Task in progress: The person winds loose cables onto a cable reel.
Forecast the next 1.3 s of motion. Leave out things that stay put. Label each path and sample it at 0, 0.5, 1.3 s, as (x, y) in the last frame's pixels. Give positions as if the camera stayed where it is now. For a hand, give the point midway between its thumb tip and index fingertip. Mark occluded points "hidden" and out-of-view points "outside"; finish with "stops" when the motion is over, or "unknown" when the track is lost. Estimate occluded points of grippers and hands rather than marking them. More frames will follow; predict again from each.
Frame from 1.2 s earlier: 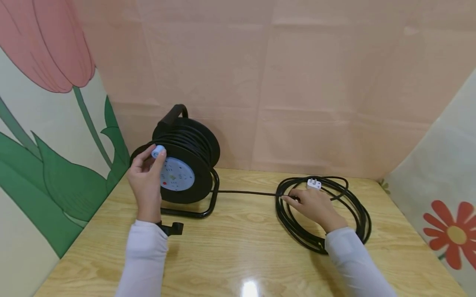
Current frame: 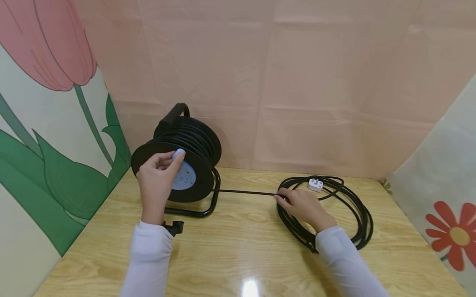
left hand: (191, 153) (202, 159) (212, 166)

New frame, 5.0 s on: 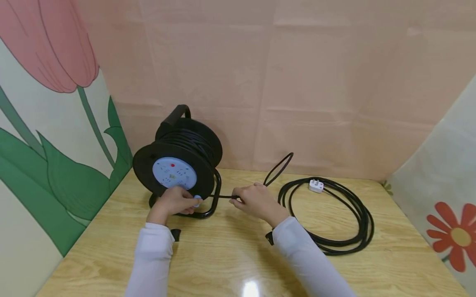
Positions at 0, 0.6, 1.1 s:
right hand: (245, 201) (283, 200) (321, 193)

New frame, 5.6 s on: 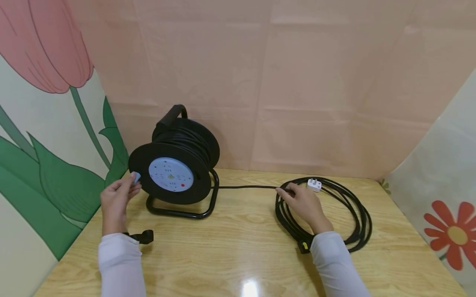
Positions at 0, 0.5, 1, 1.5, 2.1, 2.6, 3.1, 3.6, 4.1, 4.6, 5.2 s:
left hand: (148, 177) (144, 168) (145, 162) (148, 157) (152, 154) (162, 150) (171, 151) (185, 153) (202, 160) (211, 169) (215, 178)
right hand: (293, 194) (291, 190) (286, 191) (282, 189) (281, 186) (270, 181) (266, 178) (262, 180) (257, 184) (250, 191) (245, 194)

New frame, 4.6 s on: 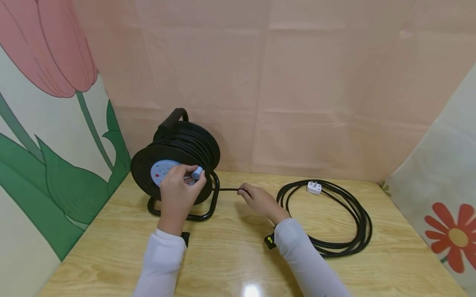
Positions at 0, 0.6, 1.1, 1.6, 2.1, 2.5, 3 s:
left hand: (212, 171) (216, 180) (219, 188) (217, 192) (217, 194) (216, 197) (215, 199)
right hand: (250, 193) (245, 196) (238, 200) (250, 205) (280, 209) (313, 207) (334, 208)

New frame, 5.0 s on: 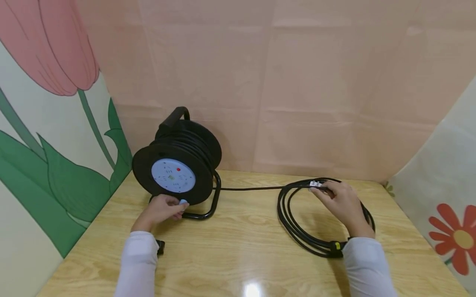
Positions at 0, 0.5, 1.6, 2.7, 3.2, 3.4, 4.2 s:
left hand: (197, 208) (187, 208) (169, 197) (158, 186) (152, 178) (151, 175) (148, 165)
right hand: (330, 194) (323, 193) (315, 197) (309, 198) (305, 200) (304, 201) (299, 200)

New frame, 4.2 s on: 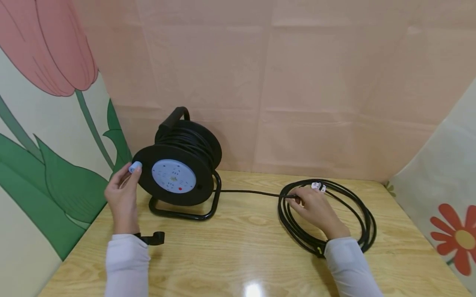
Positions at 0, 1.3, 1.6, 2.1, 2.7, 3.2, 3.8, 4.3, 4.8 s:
left hand: (148, 166) (162, 155) (171, 154) (184, 154) (194, 157) (206, 163) (214, 171) (218, 178) (220, 184)
right hand: (300, 201) (285, 200) (280, 194) (275, 192) (268, 192) (262, 189) (256, 190) (255, 190) (251, 192)

